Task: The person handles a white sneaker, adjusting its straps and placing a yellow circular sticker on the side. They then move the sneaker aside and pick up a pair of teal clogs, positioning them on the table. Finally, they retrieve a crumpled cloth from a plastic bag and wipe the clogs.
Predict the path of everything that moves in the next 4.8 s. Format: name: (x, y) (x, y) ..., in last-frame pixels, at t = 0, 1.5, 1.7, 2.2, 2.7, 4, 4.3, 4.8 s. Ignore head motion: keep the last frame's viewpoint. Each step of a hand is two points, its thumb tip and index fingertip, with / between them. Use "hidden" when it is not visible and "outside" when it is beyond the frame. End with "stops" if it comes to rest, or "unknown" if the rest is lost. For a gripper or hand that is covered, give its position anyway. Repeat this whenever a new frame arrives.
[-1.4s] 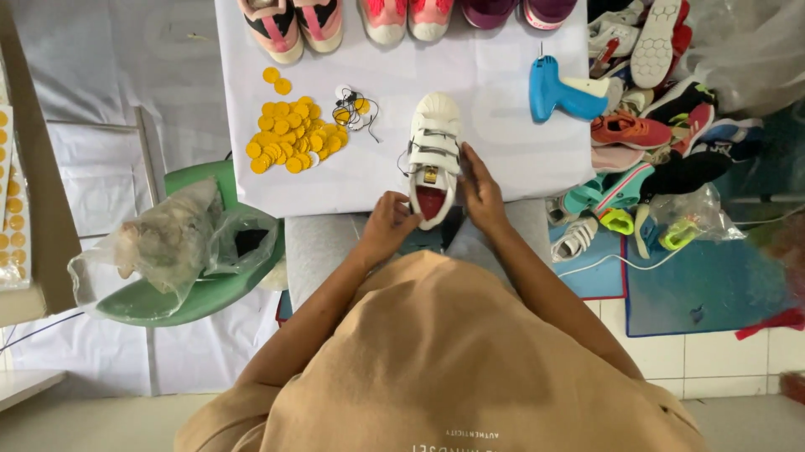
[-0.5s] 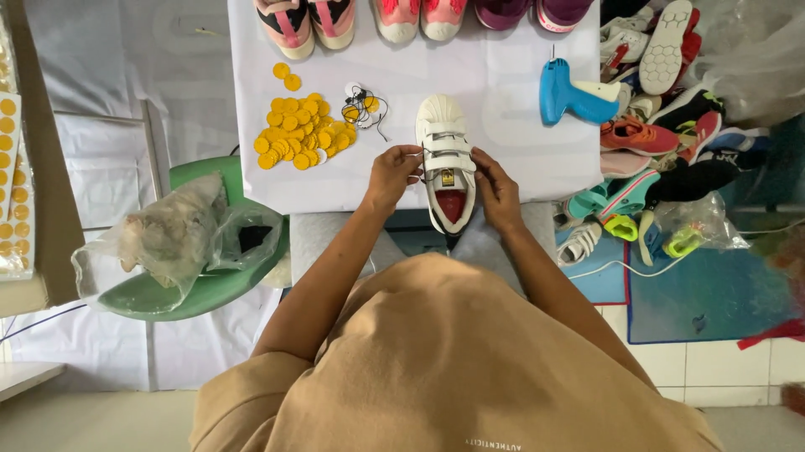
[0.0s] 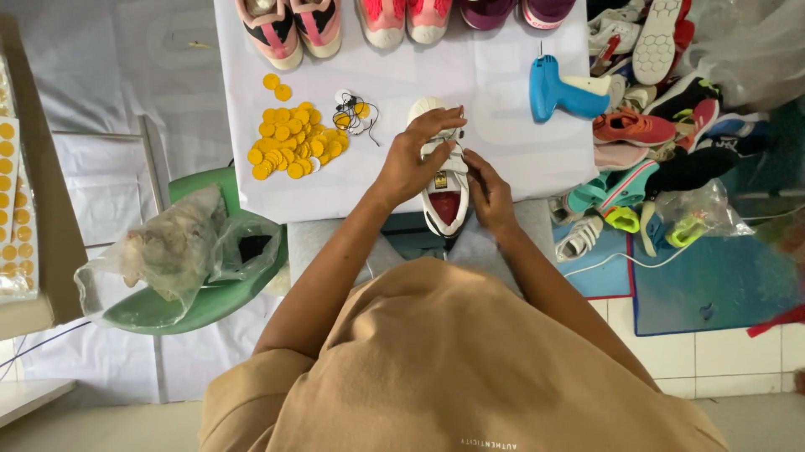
left hand: (451, 143)/(467, 119) (428, 234)/(452, 220) (426, 235)/(438, 219) (429, 237)/(439, 222) (429, 237)/(440, 216) (430, 236)/(436, 203) stops
right hand: (467, 176)/(462, 157) (470, 192)/(464, 170) stops

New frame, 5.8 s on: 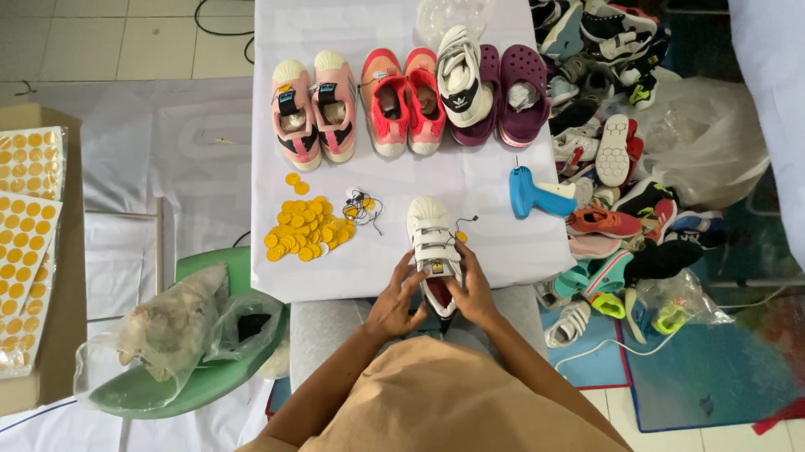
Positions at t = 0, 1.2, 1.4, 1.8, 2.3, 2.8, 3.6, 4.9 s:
white sneaker with velcro straps: (434, 254) (381, 226) (288, 271) (239, 336) (245, 326) (316, 298) (530, 188) (534, 89)
left hand: (426, 304)/(427, 270) (357, 307)/(357, 286) (308, 346)/(295, 314) (289, 380)/(252, 366) (291, 380)/(258, 354) (330, 339)/(305, 310) (477, 263)/(467, 238) (465, 262)/(468, 245)
right hand: (444, 278)/(456, 243) (414, 247)/(403, 235) (351, 284)/(326, 261) (300, 358)/(257, 337) (300, 352)/(259, 326) (349, 339)/(340, 282) (536, 227)/(552, 192) (540, 131)/(575, 111)

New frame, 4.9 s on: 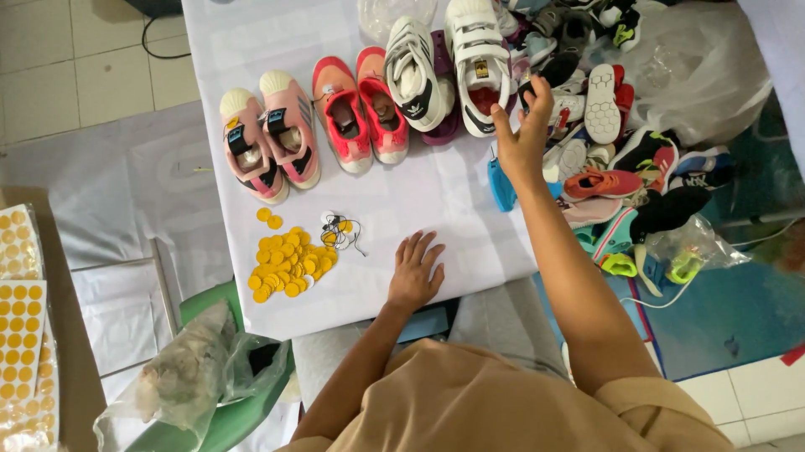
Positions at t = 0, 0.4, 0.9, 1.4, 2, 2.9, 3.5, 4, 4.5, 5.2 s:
white sneaker with velcro straps: (479, 60) (481, 95) stops
yellow round sticker disc: hidden hidden hidden hidden hidden hidden (275, 219) (257, 260) (280, 294) (281, 290)
left hand: (440, 265)/(440, 246) (438, 261)/(441, 244) (385, 269)/(381, 249) (326, 281)/(250, 283) (289, 231)/(259, 211) (295, 217)/(277, 216) (283, 223)/(275, 215) (265, 262)/(255, 258) (282, 296)/(270, 290) (290, 297)/(276, 290)
right hand: (495, 110)/(532, 78) (468, 226)/(488, 199) (470, 255)/(477, 235) (474, 253)/(478, 237) (479, 253)/(480, 239) (481, 250)/(481, 235) (480, 249)/(478, 238) (477, 248)/(473, 243) (476, 242)/(474, 243) (476, 241)/(473, 242)

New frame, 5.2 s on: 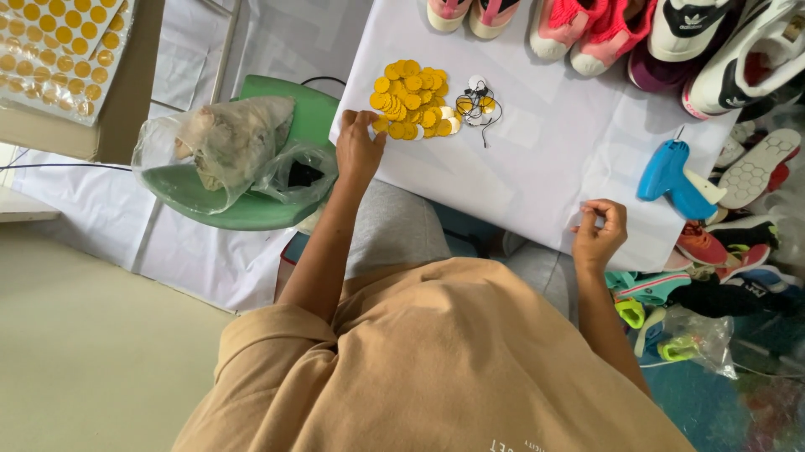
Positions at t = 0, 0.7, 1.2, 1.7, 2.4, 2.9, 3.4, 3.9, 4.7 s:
yellow round sticker disc: (380, 124) (380, 126) (379, 129) (379, 128) (412, 143) (437, 153) (455, 167) (457, 146) (443, 146)
left hand: (382, 137)/(375, 121) (382, 138)/(377, 123) (377, 140)/(379, 124) (376, 139)/(378, 123) (414, 159)/(413, 141) (438, 156)/(437, 152) (455, 174)/(460, 164) (431, 146)/(430, 140) (444, 153)/(431, 149)
right hand: (589, 206)/(586, 205) (589, 206)/(587, 205) (590, 205)/(587, 204) (591, 202)/(586, 201) (490, 192)/(486, 183) (471, 177)/(469, 167) (475, 167)/(469, 169) (468, 149)/(468, 150) (456, 143)/(455, 145)

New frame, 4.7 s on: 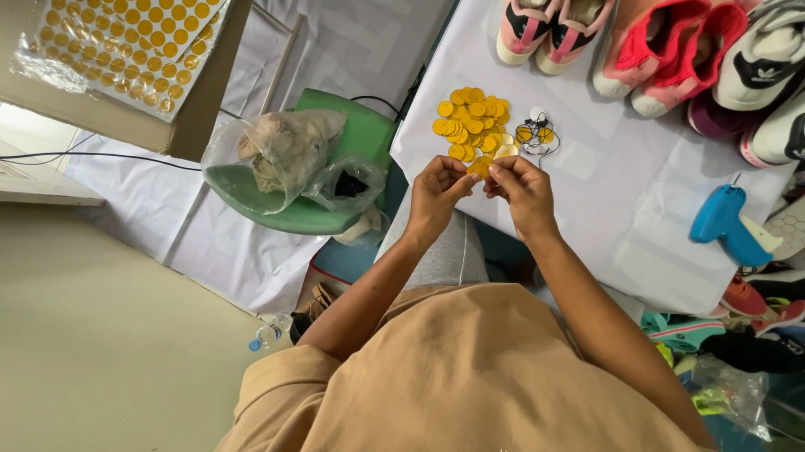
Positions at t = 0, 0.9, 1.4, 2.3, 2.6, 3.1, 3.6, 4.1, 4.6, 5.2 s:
yellow round sticker disc: (478, 169) (482, 195) (479, 210) (480, 210) (477, 203) (487, 191) (489, 191) (475, 189) (428, 150) (433, 144)
left hand: (479, 177)/(466, 171) (483, 202)/(481, 184) (485, 209)/(481, 204) (478, 200)/(482, 205) (475, 194)/(479, 196) (477, 189)/(478, 191) (476, 187)/(479, 194) (461, 185)/(463, 195) (415, 147)/(413, 157) (425, 137)/(420, 128)
right hand: (492, 168)/(490, 169) (503, 187)/(496, 187) (502, 198)/(496, 202) (501, 198)/(496, 203) (494, 204)/(491, 199) (490, 196)/(488, 189) (493, 194)/(487, 195) (490, 203)/(485, 207) (500, 213)/(495, 214) (496, 220)/(491, 218)

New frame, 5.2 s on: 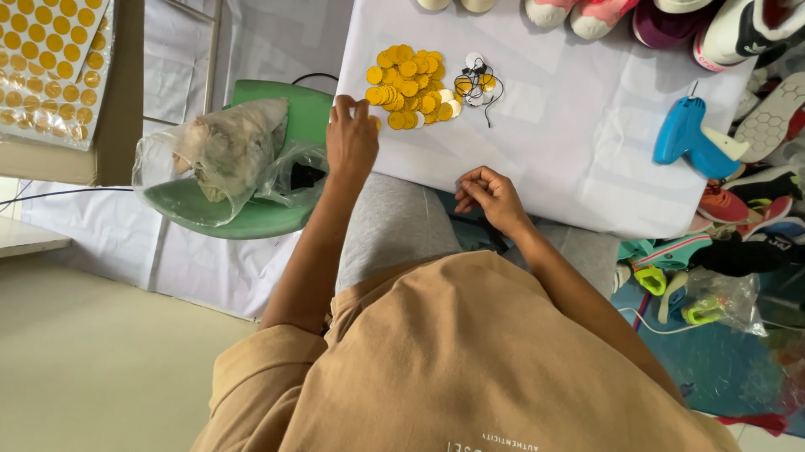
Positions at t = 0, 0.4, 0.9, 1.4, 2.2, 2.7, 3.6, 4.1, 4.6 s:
yellow round sticker disc: (376, 124) (378, 100) stops
yellow round tag with black string: (463, 85) (463, 85) (463, 85) (490, 121) (486, 76) stops
white round tag with black string: (474, 62) (474, 62) (474, 62) (474, 62) (485, 98) (489, 45) stops
white round tag with black string: hidden hidden hidden (510, 123) (535, 97) stops
left hand: (372, 115)/(365, 106) (452, 157)/(458, 121) (467, 144)/(458, 107) (488, 161)/(504, 135) (499, 71)/(502, 60) (492, 101)/(500, 73) (513, 149)/(522, 116) (521, 146)/(520, 108) (518, 145)/(514, 111)
right hand: (466, 185)/(460, 184) (467, 186)/(461, 185) (469, 189)/(464, 186) (495, 187)/(489, 184) (524, 184)/(516, 182) (521, 184)/(516, 183) (528, 183)/(524, 181) (538, 181)/(534, 178) (544, 184)/(540, 180)

